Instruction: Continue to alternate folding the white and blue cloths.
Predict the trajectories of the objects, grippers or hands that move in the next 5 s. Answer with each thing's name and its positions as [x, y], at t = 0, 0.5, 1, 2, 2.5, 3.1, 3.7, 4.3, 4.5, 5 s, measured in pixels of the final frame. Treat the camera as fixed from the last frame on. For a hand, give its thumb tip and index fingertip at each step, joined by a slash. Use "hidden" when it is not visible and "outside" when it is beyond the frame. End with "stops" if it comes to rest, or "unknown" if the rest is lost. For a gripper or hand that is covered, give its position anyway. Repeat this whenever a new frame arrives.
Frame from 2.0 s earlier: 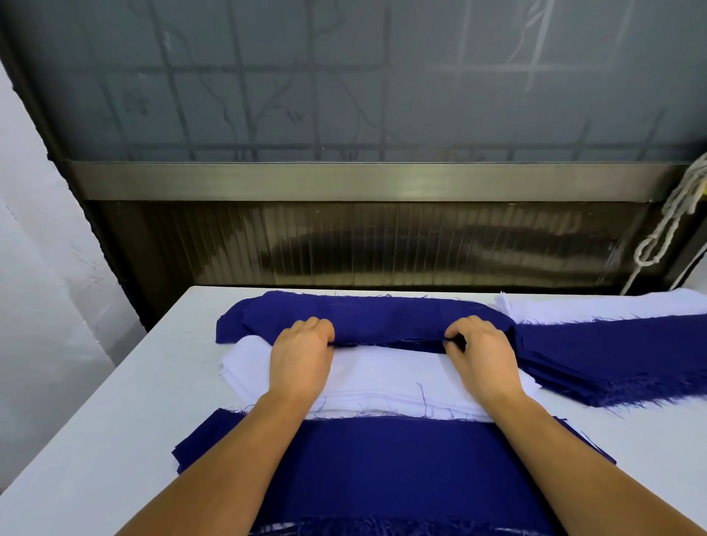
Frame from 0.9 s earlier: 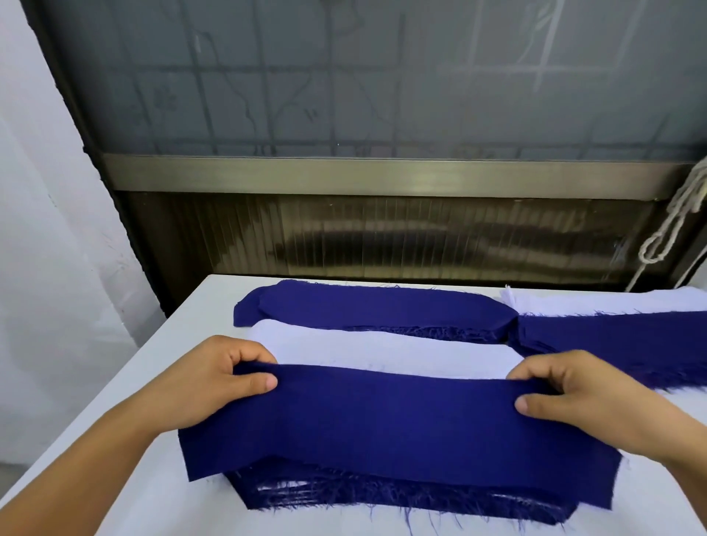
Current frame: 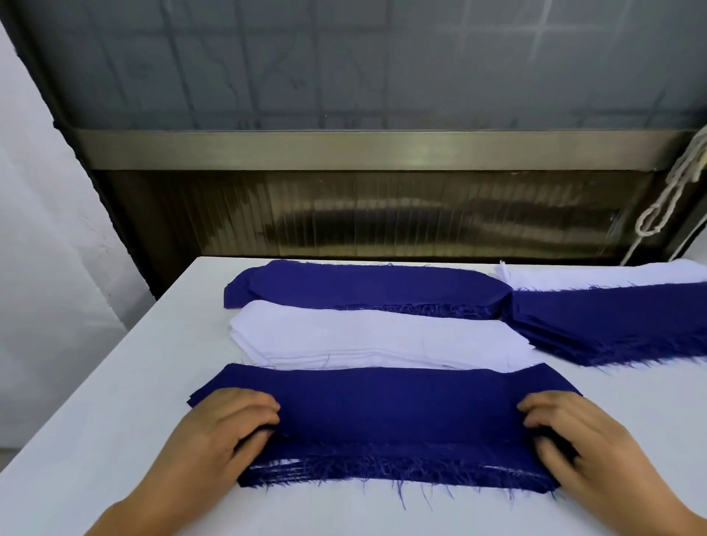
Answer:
white cloth piece: [381, 334] [381, 334] [381, 334] [381, 334] [381, 334] [381, 325] [382, 321] [384, 319] [385, 320] [383, 376]
left hand: [272, 423]/[278, 421] [270, 428]/[279, 427] [271, 426]/[276, 430] [314, 383]/[300, 392] [346, 343]/[348, 319] [347, 351]/[352, 335] [339, 345]/[342, 345] [314, 331]/[325, 328] [299, 327]/[309, 320] [247, 393]/[260, 384]
right hand: [539, 420]/[526, 429] [538, 432]/[529, 442] [539, 436]/[531, 441] [509, 383]/[538, 407] [447, 359]/[441, 342] [455, 347]/[451, 352] [459, 348]/[455, 350] [469, 341]/[457, 338] [470, 333]/[461, 330] [522, 393]/[505, 396]

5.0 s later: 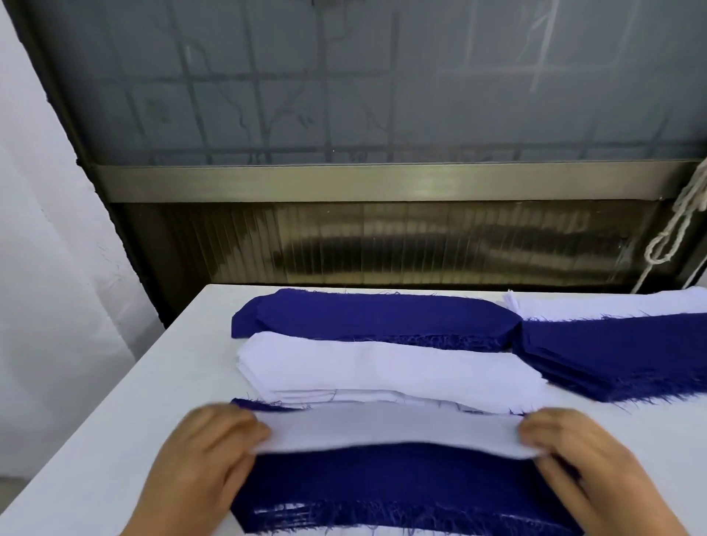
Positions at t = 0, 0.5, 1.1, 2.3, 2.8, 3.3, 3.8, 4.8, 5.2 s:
white cloth piece: [392, 425] [396, 460] [399, 460] [400, 464] [400, 464] [400, 464] [400, 464] hidden hidden
white cloth piece: [390, 368] [390, 368] [390, 368] [388, 367] [386, 365] [389, 363] [397, 449] [402, 457] [400, 455]
left hand: [254, 432]/[266, 423] [267, 470]/[279, 464] [275, 484]/[290, 437] [348, 385]/[354, 376] [360, 386]/[354, 365] [293, 366]/[309, 351] [252, 464]/[274, 451] [333, 446]/[337, 434] [290, 437]/[290, 435]
right hand: [537, 436]/[519, 437] [542, 469]/[524, 475] [529, 489]/[509, 467] [468, 381]/[460, 386] [470, 372]/[465, 388] [481, 365]/[467, 364] [530, 458]/[511, 459] [479, 456]/[474, 446] [520, 442]/[534, 453]

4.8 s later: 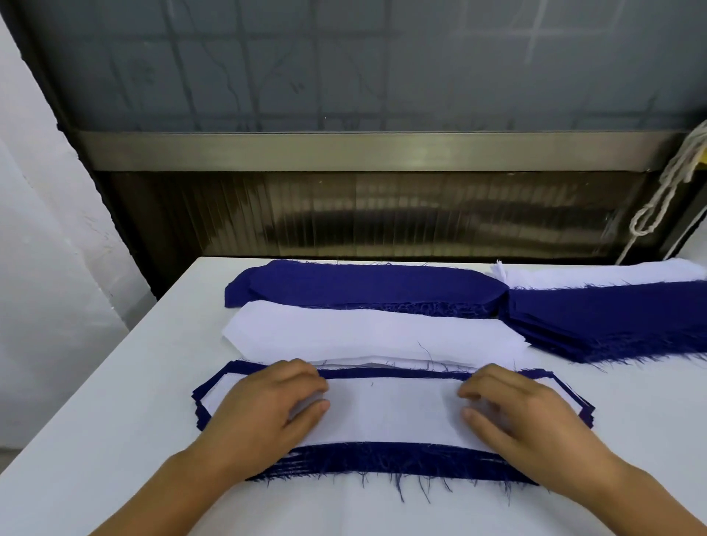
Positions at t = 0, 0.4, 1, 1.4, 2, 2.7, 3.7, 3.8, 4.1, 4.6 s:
blue cloth piece: [376, 285] [376, 285] [376, 285] [376, 285] [377, 283] [378, 284] [374, 352] [375, 360] [382, 298] [390, 402]
left hand: [326, 401]/[329, 391] [284, 395]/[284, 394] [320, 343]/[318, 320] [322, 294]/[325, 269] [319, 301]/[327, 292] [331, 297]/[334, 289] [270, 346]/[277, 349] [272, 357]/[274, 364] [261, 307]/[274, 301] [265, 415]/[272, 409]
right hand: [463, 407]/[458, 399] [502, 397]/[514, 406] [457, 344]/[453, 332] [445, 300]/[439, 276] [450, 292]/[443, 296] [449, 296]/[443, 294] [471, 343]/[466, 352] [476, 353]/[475, 363] [506, 300]/[501, 303] [513, 419]/[509, 421]

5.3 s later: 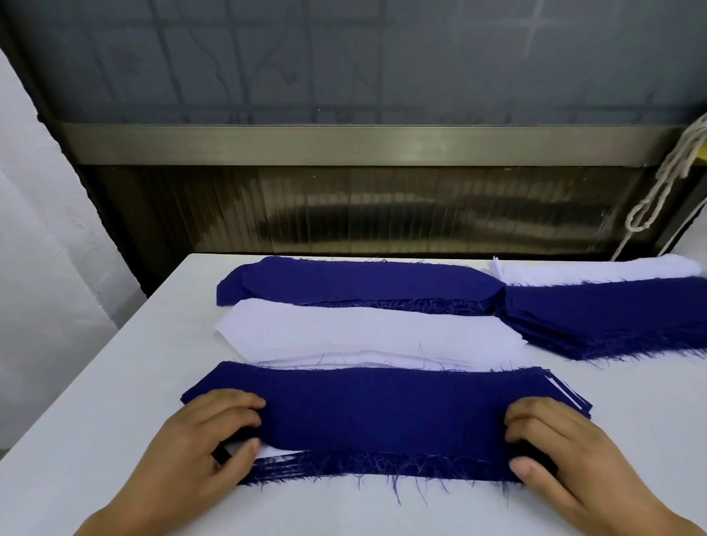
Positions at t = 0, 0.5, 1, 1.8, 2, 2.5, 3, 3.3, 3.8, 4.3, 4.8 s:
blue cloth piece: [371, 281] [371, 281] [371, 281] [374, 277] [373, 273] [374, 270] [375, 365] [367, 342] [370, 399] [370, 409] [375, 411]
left hand: [260, 435]/[261, 431] [250, 421]/[237, 434] [333, 293]/[337, 271] [334, 296]/[334, 283] [328, 295]/[334, 291] [295, 295]/[309, 281] [226, 356]/[250, 353] [231, 330]/[244, 330] [215, 417]/[233, 416] [211, 430]/[228, 425] [239, 420]/[232, 429]
right hand: [510, 442]/[508, 442] [507, 401]/[529, 411] [444, 298]/[439, 275] [446, 300]/[441, 295] [447, 294]/[439, 289] [452, 293]/[441, 285] [507, 380]/[496, 383] [499, 337]/[492, 338] [521, 422]/[506, 420] [526, 428]/[514, 430] [521, 429]/[516, 429]

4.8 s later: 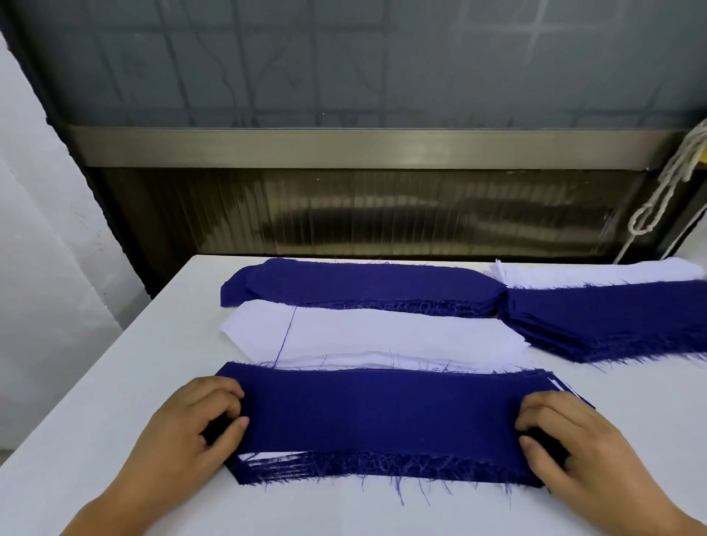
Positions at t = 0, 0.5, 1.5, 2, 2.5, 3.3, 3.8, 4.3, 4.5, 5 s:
white cloth piece: [377, 334] [377, 334] [377, 331] [380, 327] [366, 321] [373, 365] [375, 404] [374, 403] [374, 409] [370, 408]
left hand: [244, 420]/[237, 429] [308, 383]/[295, 396] [360, 345]/[374, 327] [315, 329]/[322, 328] [246, 330]/[255, 319] [230, 381]/[252, 374] [245, 410]/[255, 406] [208, 401]/[236, 397] [214, 414]/[238, 418] [205, 412]/[252, 390]
right hand: [524, 431]/[520, 431] [458, 396]/[473, 408] [449, 344]/[446, 351] [458, 333]/[451, 341] [482, 324]/[471, 325] [525, 386]/[510, 383] [519, 421]/[503, 425] [516, 426]/[504, 429] [512, 434]/[505, 435] [477, 392]/[476, 398]

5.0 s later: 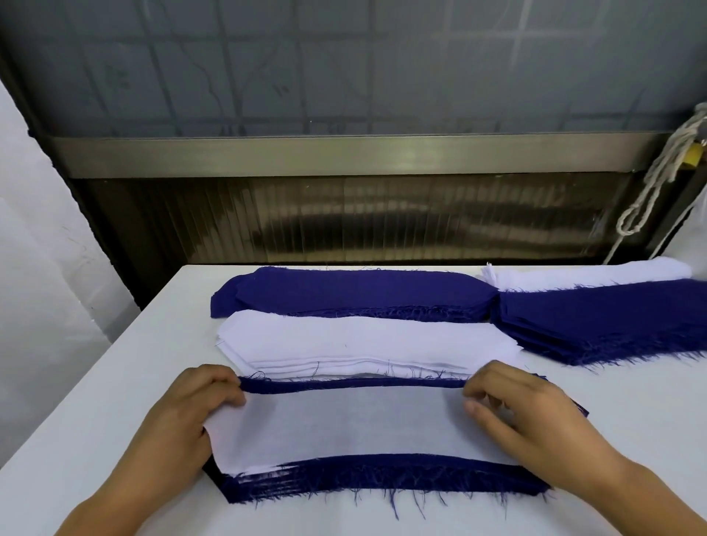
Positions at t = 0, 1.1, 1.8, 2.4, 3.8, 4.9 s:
white cloth piece: [368, 339] [368, 339] [371, 337] [371, 336] [369, 386] [376, 418]
left hand: [195, 428]/[242, 403] [338, 354]/[342, 328] [334, 351]/[345, 333] [334, 351]/[337, 351] [255, 387]/[266, 381] [236, 448]/[268, 438]
right hand: [470, 401]/[469, 406] [454, 350]/[453, 342] [431, 351]/[429, 354] [436, 349]/[432, 357] [478, 368]/[476, 375] [496, 430]/[486, 436]

